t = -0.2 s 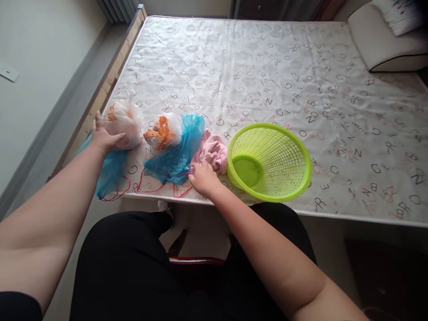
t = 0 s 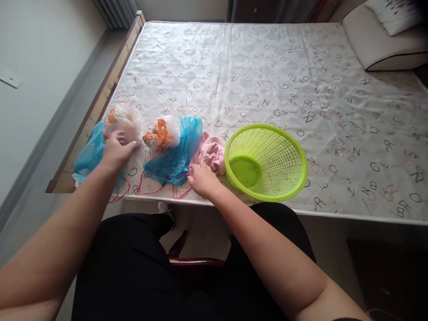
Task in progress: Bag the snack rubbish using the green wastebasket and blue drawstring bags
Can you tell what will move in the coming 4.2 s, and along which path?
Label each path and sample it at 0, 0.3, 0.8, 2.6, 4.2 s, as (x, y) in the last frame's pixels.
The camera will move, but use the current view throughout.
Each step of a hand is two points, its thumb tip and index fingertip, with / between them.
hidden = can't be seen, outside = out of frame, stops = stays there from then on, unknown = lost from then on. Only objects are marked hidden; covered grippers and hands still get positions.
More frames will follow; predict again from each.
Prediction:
blue drawstring bag: (178, 155) (178, 154) (184, 157) (177, 245) (196, 317)
left hand: (139, 145)/(126, 134) (175, 181)/(173, 172) (174, 179)/(170, 182) (139, 234)/(144, 226) (201, 306)/(200, 276)
right hand: (189, 176)/(191, 170) (190, 188)/(190, 186) (188, 184)/(193, 180) unknown

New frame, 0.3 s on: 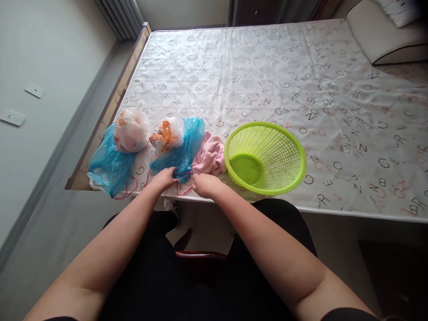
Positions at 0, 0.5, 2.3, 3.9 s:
blue drawstring bag: (182, 153) (187, 155) (180, 236) (195, 294)
left hand: (179, 180)/(178, 171) (178, 177)/(174, 179) (147, 224)/(151, 218) (200, 284)/(200, 259)

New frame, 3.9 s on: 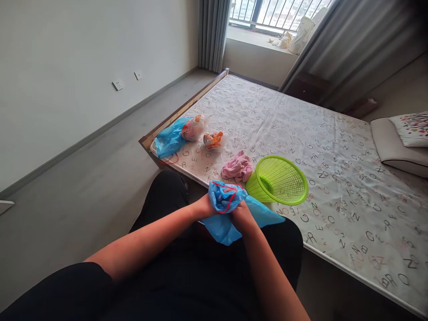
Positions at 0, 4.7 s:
blue drawstring bag: (231, 214) (247, 194)
green wastebasket: (278, 181) (248, 197)
left hand: (234, 212)/(236, 202) (226, 208)/(227, 182)
right hand: (220, 202)/(221, 195) (241, 182)/(245, 175)

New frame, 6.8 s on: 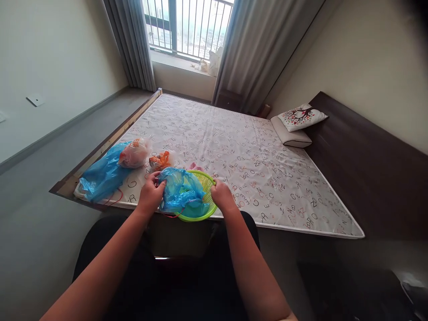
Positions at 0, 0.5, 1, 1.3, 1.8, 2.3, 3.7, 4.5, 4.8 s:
blue drawstring bag: (182, 192) (189, 195) (191, 209) (190, 209) (187, 206) (198, 202) (200, 212) (200, 207) (197, 206)
green wastebasket: (195, 196) (204, 191) stops
left hand: (167, 180)/(162, 173) (176, 189)/(171, 181) (165, 197)/(163, 198) (164, 191)/(161, 194) (165, 185)/(164, 194) (172, 200)/(165, 193) (178, 232)/(175, 221) (175, 187)/(172, 190) (179, 187)/(178, 187)
right hand: (211, 186)/(207, 184) (213, 186)/(211, 184) (223, 201)/(220, 197) (218, 199)/(219, 197) (223, 198)/(220, 197) (227, 194)/(228, 191) (228, 204)/(231, 206) (225, 192)/(223, 192) (222, 190)/(220, 190)

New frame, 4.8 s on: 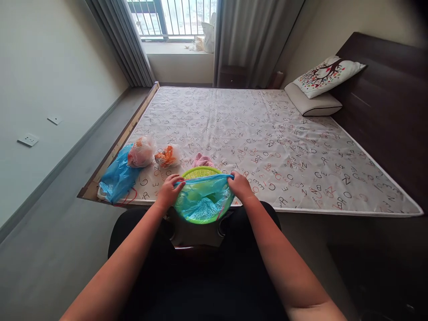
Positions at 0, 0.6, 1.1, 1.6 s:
blue drawstring bag: (204, 198) (201, 202) (204, 205) (205, 208)
green wastebasket: (203, 194) (201, 201) (202, 204) (203, 207)
left hand: (183, 181)/(183, 181) (187, 177)/(184, 178) (191, 186)/(188, 182) (175, 178)/(178, 187)
right hand: (229, 178)/(227, 179) (215, 177)/(217, 179) (216, 185)/(218, 185) (226, 183)/(228, 181)

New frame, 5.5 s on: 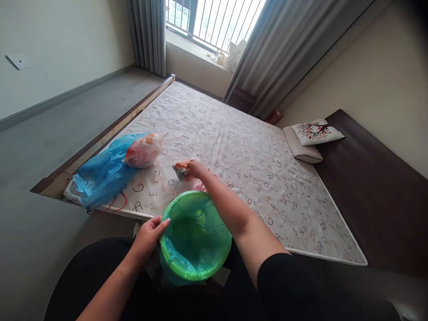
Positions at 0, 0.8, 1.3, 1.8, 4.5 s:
blue drawstring bag: (196, 236) (197, 220) (210, 218) (196, 212) (208, 211)
small orange and white snack bag: hidden (223, 214) (189, 213) (180, 214) (216, 221)
green wastebasket: (196, 236) (204, 218) (207, 226) (193, 219) (208, 212)
left hand: (172, 220)/(169, 228) (187, 218)/(181, 222) (186, 221)/(178, 228) (170, 219)/(162, 227) (182, 209)/(179, 214)

